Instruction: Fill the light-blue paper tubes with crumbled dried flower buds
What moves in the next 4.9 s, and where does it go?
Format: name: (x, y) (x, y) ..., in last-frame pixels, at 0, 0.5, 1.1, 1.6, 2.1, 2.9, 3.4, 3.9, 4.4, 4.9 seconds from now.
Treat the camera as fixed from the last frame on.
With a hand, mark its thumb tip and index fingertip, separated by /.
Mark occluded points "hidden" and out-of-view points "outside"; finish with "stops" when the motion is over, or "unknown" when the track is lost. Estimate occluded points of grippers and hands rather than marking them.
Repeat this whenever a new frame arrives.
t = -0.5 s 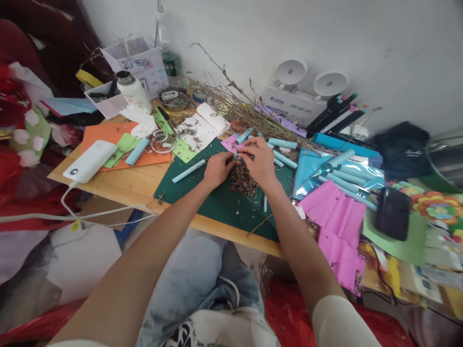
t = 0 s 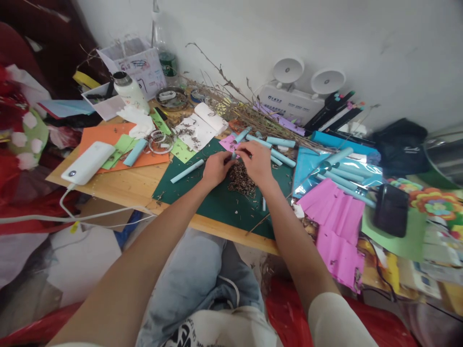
right hand: (238, 151)/(235, 152) (239, 156)/(235, 153) (250, 165)/(247, 165) (253, 159)/(256, 160) (258, 156)/(259, 154) (251, 162)/(249, 159) (252, 156)/(255, 161) (250, 157)/(250, 159) (237, 151)/(234, 151) (263, 166)/(264, 171)

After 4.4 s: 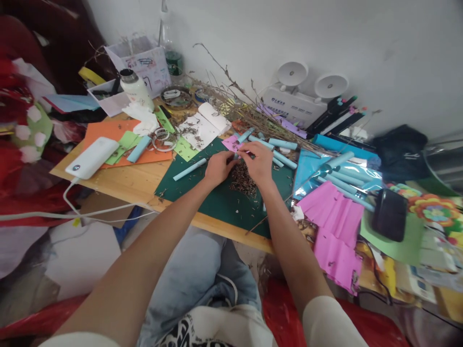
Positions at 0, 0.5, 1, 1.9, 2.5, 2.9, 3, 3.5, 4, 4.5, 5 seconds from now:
thin pale paper stick: (264, 204) (264, 204) (270, 184) (269, 131) (251, 128) (252, 129) (245, 132) (248, 131) (243, 125) (249, 131) (254, 125)
right hand: (239, 151)/(236, 151) (265, 167)/(265, 171) (269, 194)/(271, 199) (245, 147)/(243, 150) (248, 133)/(247, 142) (245, 139)/(243, 146) (244, 140)/(242, 148) stops

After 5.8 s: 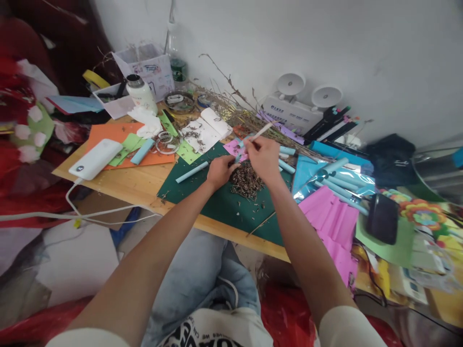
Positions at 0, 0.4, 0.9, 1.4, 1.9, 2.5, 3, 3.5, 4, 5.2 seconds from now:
thin pale paper stick: (257, 135) (255, 132) (258, 135) (252, 136) (253, 132) (254, 137) (260, 125) (267, 127) (253, 128) (269, 127)
right hand: (244, 141)/(243, 149) (245, 140)/(244, 149) (243, 140)/(242, 147) (244, 141)/(244, 150) (242, 141)/(244, 152) (241, 140)/(241, 139) (248, 131)/(245, 144) (248, 134)/(241, 146) (244, 139)/(239, 145) (245, 138)/(239, 148)

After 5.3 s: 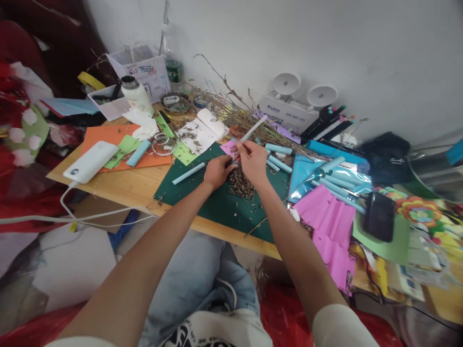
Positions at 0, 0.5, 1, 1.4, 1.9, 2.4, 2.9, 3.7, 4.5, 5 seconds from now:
thin pale paper stick: (251, 132) (264, 128) (250, 132) (287, 121) (271, 194) (266, 194) (260, 212) stops
right hand: (240, 141)/(235, 150) (241, 141)/(237, 151) (240, 141)/(237, 152) (268, 130)/(259, 138) (269, 191)/(272, 189) (266, 181)/(263, 180) (252, 156)/(249, 155) (236, 160)/(235, 158) (243, 158)/(237, 156) (239, 152)/(240, 148)

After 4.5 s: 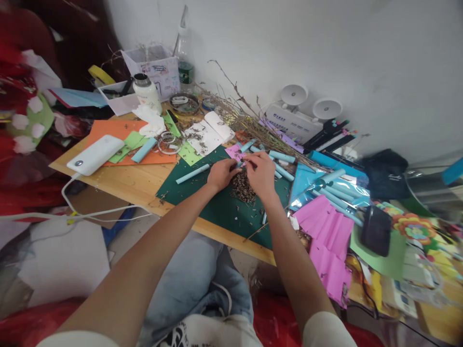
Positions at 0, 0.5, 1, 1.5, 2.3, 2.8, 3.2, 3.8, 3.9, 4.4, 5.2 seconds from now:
thin pale paper stick: (264, 218) (264, 218) (264, 218) (264, 218) (264, 218) (264, 218) (264, 218) (272, 198) (271, 197) (296, 133) (255, 139)
right hand: (248, 162)/(242, 159) (245, 156)/(246, 152) (246, 162)/(242, 156) (245, 159)/(241, 155) (248, 161)/(242, 160) (248, 163)/(247, 157) (243, 164)/(240, 161) (272, 191)/(274, 195) (274, 192)/(274, 195) (281, 141)/(279, 144) (250, 150)/(248, 153)

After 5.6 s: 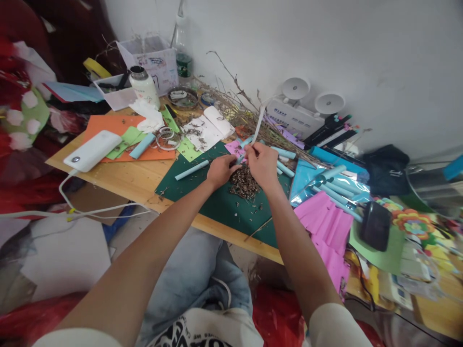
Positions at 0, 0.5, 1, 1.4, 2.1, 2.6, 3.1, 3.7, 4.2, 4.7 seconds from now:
thin pale paper stick: (257, 130) (263, 130) (255, 131) (253, 130) (251, 128) (261, 124) (254, 124) (260, 122) (263, 121) (259, 129)

